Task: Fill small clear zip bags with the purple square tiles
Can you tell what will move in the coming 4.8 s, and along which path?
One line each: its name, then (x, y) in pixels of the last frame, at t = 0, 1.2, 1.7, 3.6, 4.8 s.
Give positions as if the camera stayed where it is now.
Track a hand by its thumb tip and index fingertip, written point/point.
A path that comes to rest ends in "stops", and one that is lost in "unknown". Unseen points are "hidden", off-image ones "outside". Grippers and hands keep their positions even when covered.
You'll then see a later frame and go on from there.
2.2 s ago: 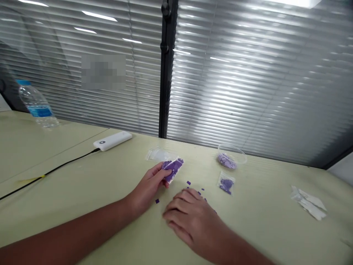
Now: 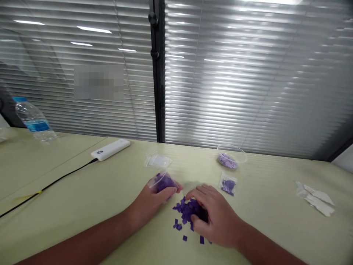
small zip bag of purple tiles: (163, 183) (180, 193) (182, 206) (176, 207) (176, 202)
pile of dark purple tiles: (190, 212) (193, 243) stops
clear plastic bowl: hidden hidden outside (96, 221) (223, 137)
left hand: (176, 189)/(177, 187) (189, 207)/(185, 193) (195, 225)/(181, 206) (97, 230)/(123, 227) (215, 136)/(214, 136)
right hand: (196, 218)/(188, 205) (192, 206)/(196, 210) (193, 206)/(202, 218) (186, 202)/(194, 210) (185, 202)/(192, 205)

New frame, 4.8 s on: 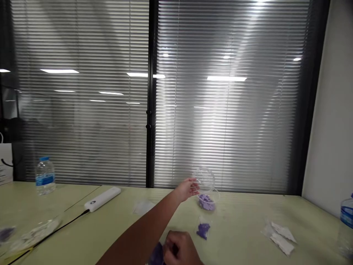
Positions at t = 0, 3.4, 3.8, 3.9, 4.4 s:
small zip bag of purple tiles: (157, 254) (177, 223) (177, 225) (177, 226) (176, 228)
clear plastic bowl: (203, 180) (91, 225) stops
clear plastic bowl: (6, 230) hidden (112, 237) (72, 201) outside
right hand: (166, 253)/(171, 256) (185, 220)/(191, 232) (184, 222)/(192, 232) (184, 223)/(192, 233) (182, 224)/(191, 235)

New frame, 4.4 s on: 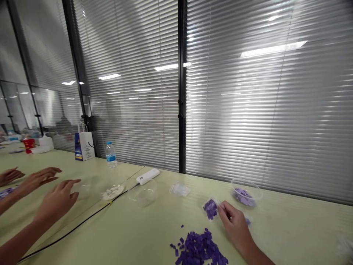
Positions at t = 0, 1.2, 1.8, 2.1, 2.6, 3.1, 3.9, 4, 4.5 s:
clear plastic bowl: (142, 194) (142, 194) (142, 194) (142, 194) (142, 194) (142, 194) (96, 188) (82, 188) (82, 188)
clear plastic bowl: (113, 190) outside (334, 235) (335, 232) (115, 161) (93, 185) hidden hidden hidden
pile of white tiles: (113, 192) outside outside outside stops
left hand: (78, 188)/(81, 183) (343, 257)/(349, 262) (299, 213)/(313, 228) (293, 214)/(293, 217) (113, 167)/(114, 167) (132, 194)/(135, 181) (93, 185)/(93, 184) (118, 180)/(117, 174) (205, 223)/(203, 196)
right hand: (217, 207)/(226, 219) (213, 208)/(220, 217) (213, 209)/(218, 215) (214, 209)/(219, 218) (213, 209)/(221, 220) (215, 210)/(224, 221) (215, 209)/(222, 221) (215, 209)/(222, 222) (214, 208)/(219, 222)

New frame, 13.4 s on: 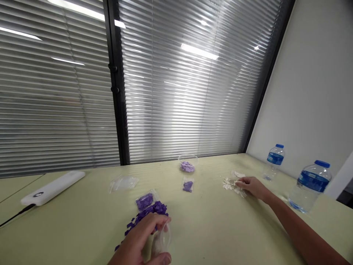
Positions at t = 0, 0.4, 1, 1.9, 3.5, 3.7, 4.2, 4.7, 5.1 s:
small zip bag of white tiles: hidden (157, 239) (160, 243) (165, 244) (161, 228) (161, 227) (163, 229) (164, 235) (166, 240)

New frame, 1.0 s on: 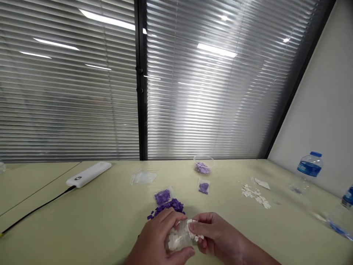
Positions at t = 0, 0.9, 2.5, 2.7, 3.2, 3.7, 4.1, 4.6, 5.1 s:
small zip bag of white tiles: (179, 237) (184, 239) (181, 223) (181, 223) (182, 224) (184, 230) (185, 235) (186, 231) (185, 232)
left hand: (185, 251)/(187, 225) (193, 255)/(195, 227) (183, 226)/(189, 217) (184, 226)/(189, 215) (185, 226)/(190, 219) unknown

